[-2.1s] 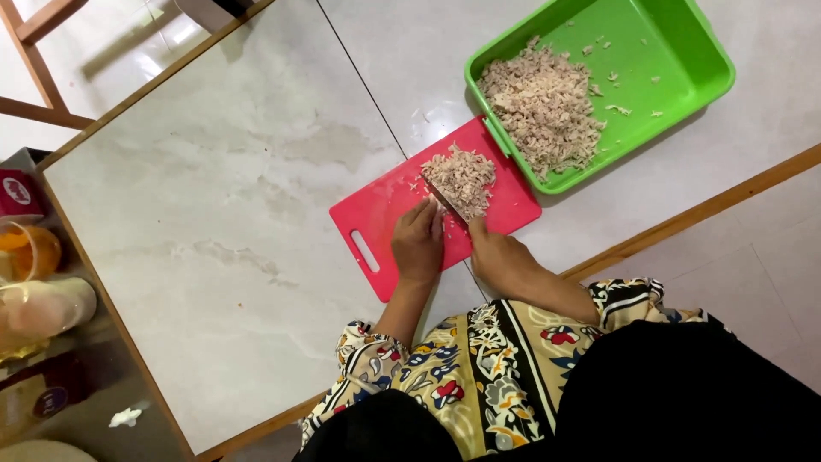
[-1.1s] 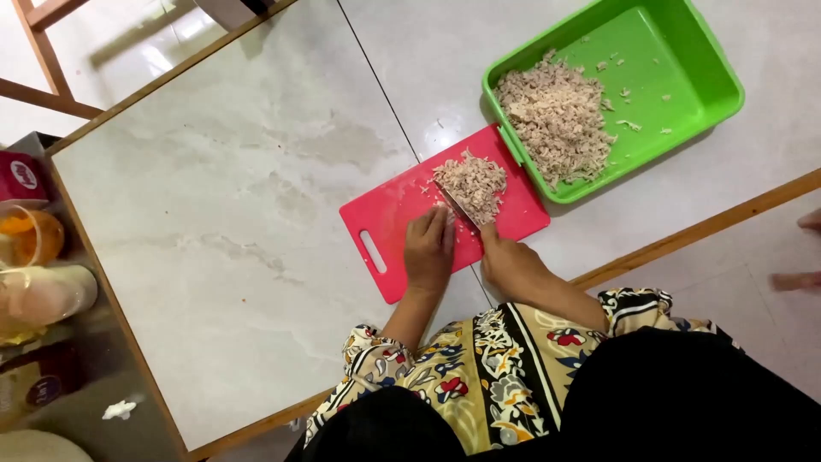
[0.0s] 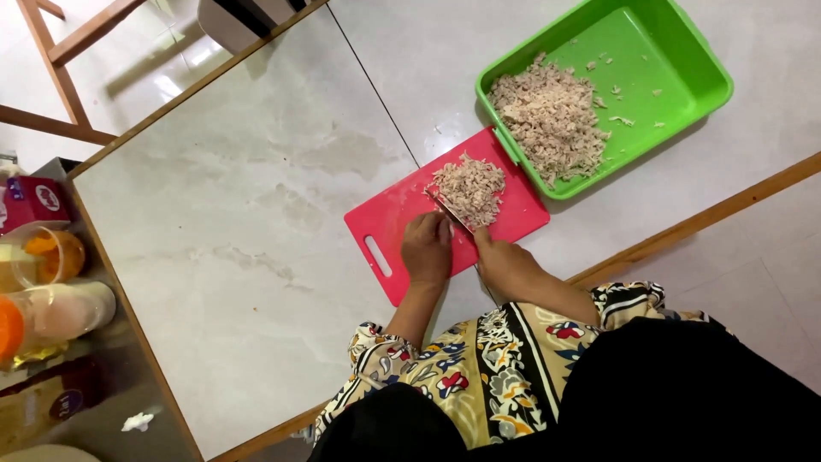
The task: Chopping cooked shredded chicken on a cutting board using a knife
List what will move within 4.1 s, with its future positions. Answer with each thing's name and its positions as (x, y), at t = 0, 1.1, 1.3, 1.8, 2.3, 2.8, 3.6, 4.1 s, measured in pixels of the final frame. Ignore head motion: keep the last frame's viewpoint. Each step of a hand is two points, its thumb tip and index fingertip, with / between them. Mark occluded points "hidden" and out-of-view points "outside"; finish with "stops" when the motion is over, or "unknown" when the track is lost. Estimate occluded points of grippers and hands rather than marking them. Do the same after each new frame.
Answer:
left hand: (447, 222)/(446, 221) (449, 222)/(444, 216) (451, 226)/(434, 206) (450, 225)/(447, 219) stops

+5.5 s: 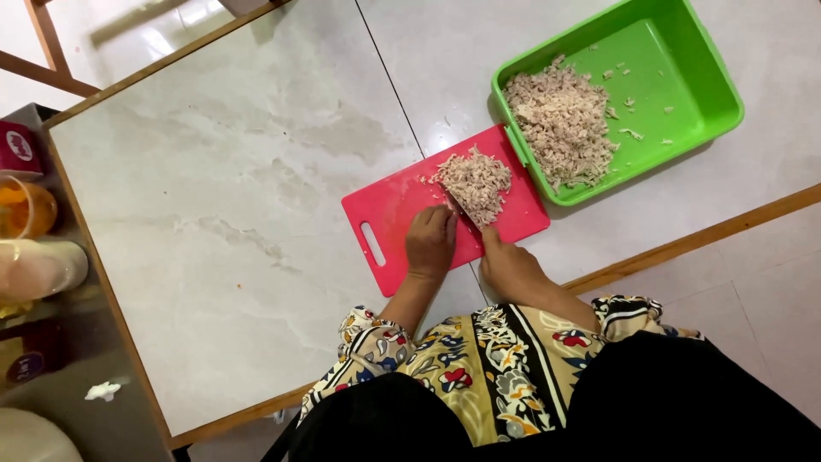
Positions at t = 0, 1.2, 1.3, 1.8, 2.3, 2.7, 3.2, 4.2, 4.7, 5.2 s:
right hand: (490, 259)/(489, 246) (488, 264)/(487, 251) (486, 255)/(482, 241) (491, 257)/(491, 243) (485, 257)/(482, 241) (486, 263)/(484, 246) (488, 266)/(484, 249) (491, 279)/(490, 251) (482, 265)/(480, 245) (486, 266)/(487, 251)

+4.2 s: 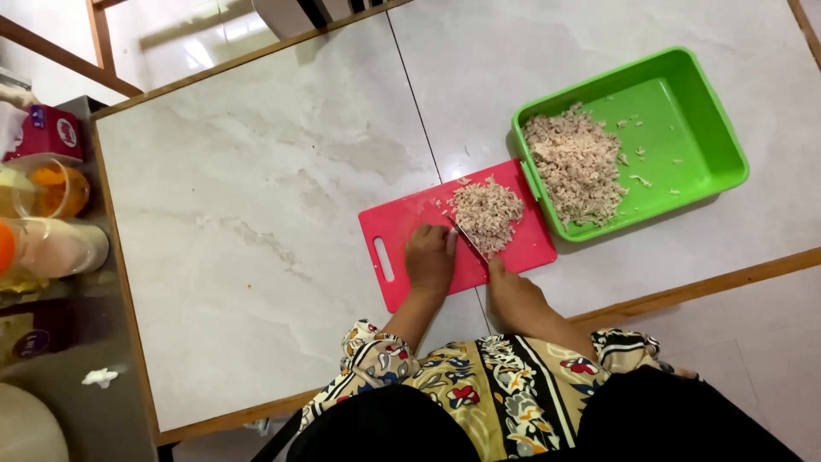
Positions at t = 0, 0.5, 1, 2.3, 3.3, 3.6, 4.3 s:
kitchen knife: (471, 243) (463, 236) (470, 237) (489, 230) (469, 237) (468, 243) (467, 246)
right hand: (496, 304)/(497, 277) (488, 289)/(488, 270) (493, 289)/(494, 275) (505, 277)/(508, 269) (489, 289)/(490, 273) stops

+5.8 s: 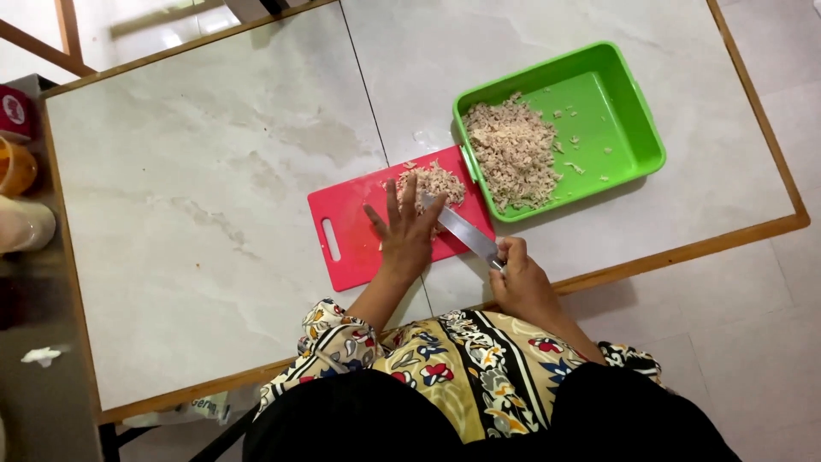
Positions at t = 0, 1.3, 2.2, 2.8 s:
left hand: (418, 224)/(443, 196) (390, 237)/(388, 211) (326, 238)/(315, 241) (325, 244)/(321, 240)
right hand: (493, 276)/(501, 250) (499, 259)/(499, 244) (471, 263)/(471, 238) (472, 265)/(476, 242)

